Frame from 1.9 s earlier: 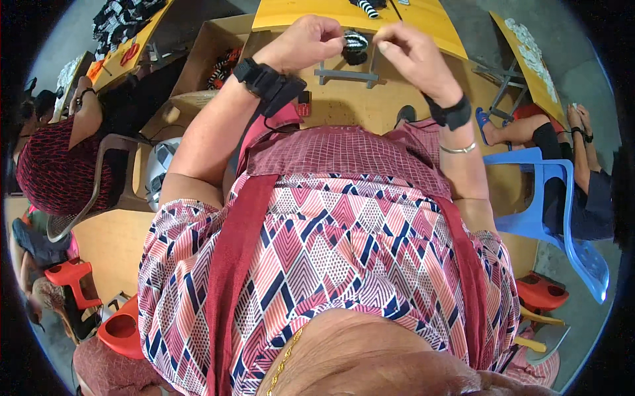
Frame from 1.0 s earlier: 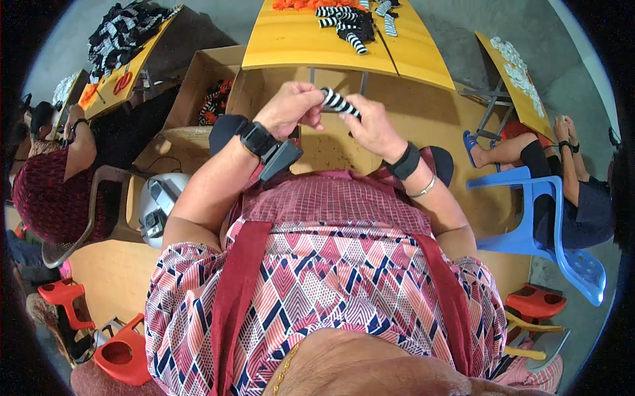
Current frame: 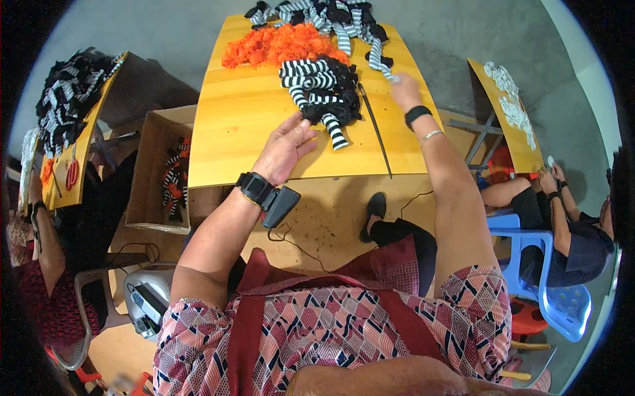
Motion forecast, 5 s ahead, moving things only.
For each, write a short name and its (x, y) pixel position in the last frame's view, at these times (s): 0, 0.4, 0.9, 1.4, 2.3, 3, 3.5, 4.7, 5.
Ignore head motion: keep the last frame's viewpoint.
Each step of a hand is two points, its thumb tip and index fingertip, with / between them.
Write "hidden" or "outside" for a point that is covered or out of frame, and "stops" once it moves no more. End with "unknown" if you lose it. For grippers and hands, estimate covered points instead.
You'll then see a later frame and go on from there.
black-and-white striped fabric tube with black end: (382, 66) (400, 152) (331, 274) (324, 284) (336, 301) (322, 293) (324, 295) (328, 297) (348, 313)
left hand: (304, 123)/(305, 117) (323, 348)/(325, 330) outside outside outside outside outside outside outside
right hand: (398, 80)/(397, 75) (436, 299)/(433, 290) outside outside outside outside outside outside outside

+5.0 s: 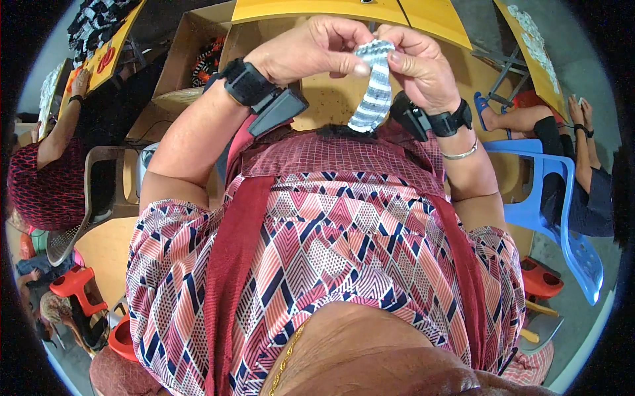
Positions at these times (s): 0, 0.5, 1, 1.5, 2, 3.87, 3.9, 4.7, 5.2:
black-and-white striped fabric tube with black end: (375, 94) (370, 80) (347, 64) (358, 63) (339, 37) (374, 61) (373, 61) (358, 47) (370, 44)
left hand: (367, 72)/(374, 62) (374, 56)/(384, 42) (353, 32)/(369, 28) (354, 27)/(350, 29) (353, 11)/(338, 10) (363, 43)/(379, 33) (365, 43)/(380, 35) (344, 30)/(345, 29) (353, 38)/(359, 30)
right hand: (389, 58)/(382, 51) (398, 32)/(389, 22) (373, 48)/(363, 35) (374, 33)/(374, 27) (388, 40)/(394, 21) (389, 24)/(388, 35) (388, 25)/(387, 35) (393, 25)/(389, 21) (371, 48)/(377, 38)

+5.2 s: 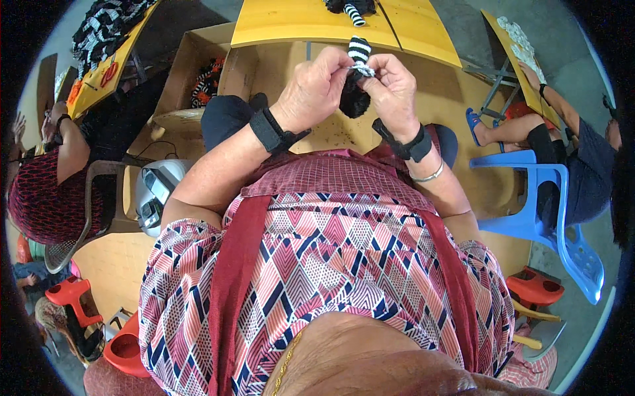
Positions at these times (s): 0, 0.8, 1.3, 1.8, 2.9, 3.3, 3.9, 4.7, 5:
black-and-white striped fabric tube with black end: (357, 73) (356, 81) (328, 65) (348, 78) (358, 89) outside outside (316, 21) (316, 21)
black-and-white striped fabric tube with black end: hidden hidden hidden outside outside outside outside (384, 111) (322, 180)
left hand: (342, 69)/(347, 62) (337, 67)/(338, 44) (338, 73)/(343, 45) (353, 79)/(362, 66) (362, 91)/(372, 59) outside outside (368, 101)/(371, 71) (349, 129)/(349, 122)
right hand: (359, 77)/(364, 67) (367, 78)/(369, 74) (363, 69)/(361, 70) (361, 75)/(356, 79) (385, 70)/(382, 73) outside outside (391, 97)/(379, 93) (414, 145)/(412, 97)

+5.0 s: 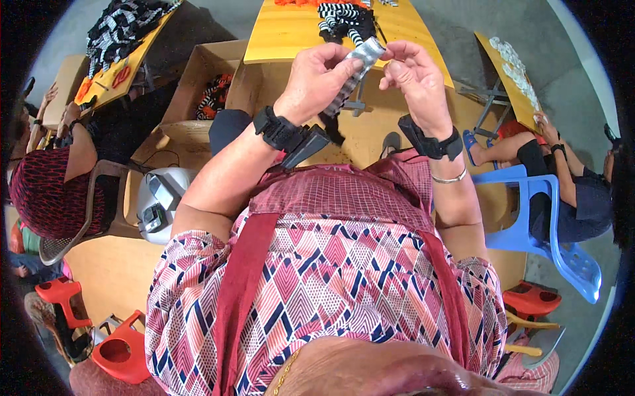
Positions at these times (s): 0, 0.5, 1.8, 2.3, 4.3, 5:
black-and-white striped fabric tube with black end: (347, 87) (349, 124) (351, 133) (349, 134) (349, 142) (336, 142)
left hand: (360, 63)/(359, 65) (363, 87)/(361, 87) (362, 98)/(359, 96) (355, 94)/(353, 99) (353, 103)/(358, 99) (346, 107)/(353, 98)
right hand: (392, 64)/(389, 47) (376, 85)/(380, 75) (375, 92)/(376, 81) (364, 97)/(366, 86) (356, 103)/(358, 97) (354, 106)/(359, 103)

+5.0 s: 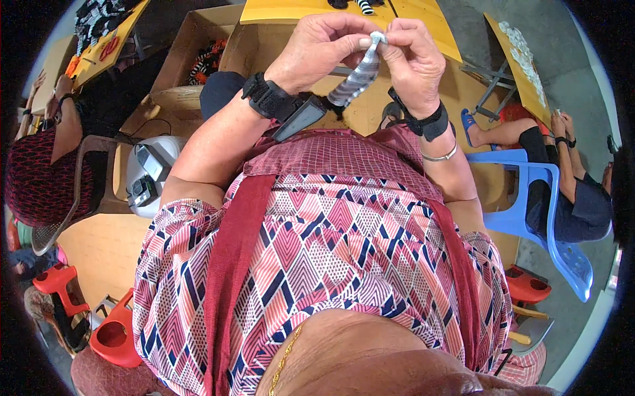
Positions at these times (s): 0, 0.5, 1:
black-and-white striped fabric tube with black end: (356, 79) (374, 83) (366, 90)
left hand: (368, 41)/(377, 35) (379, 44)/(383, 44) (365, 64)/(356, 55)
right hand: (376, 44)/(384, 40) (388, 42)/(391, 39) (380, 58)/(380, 56)

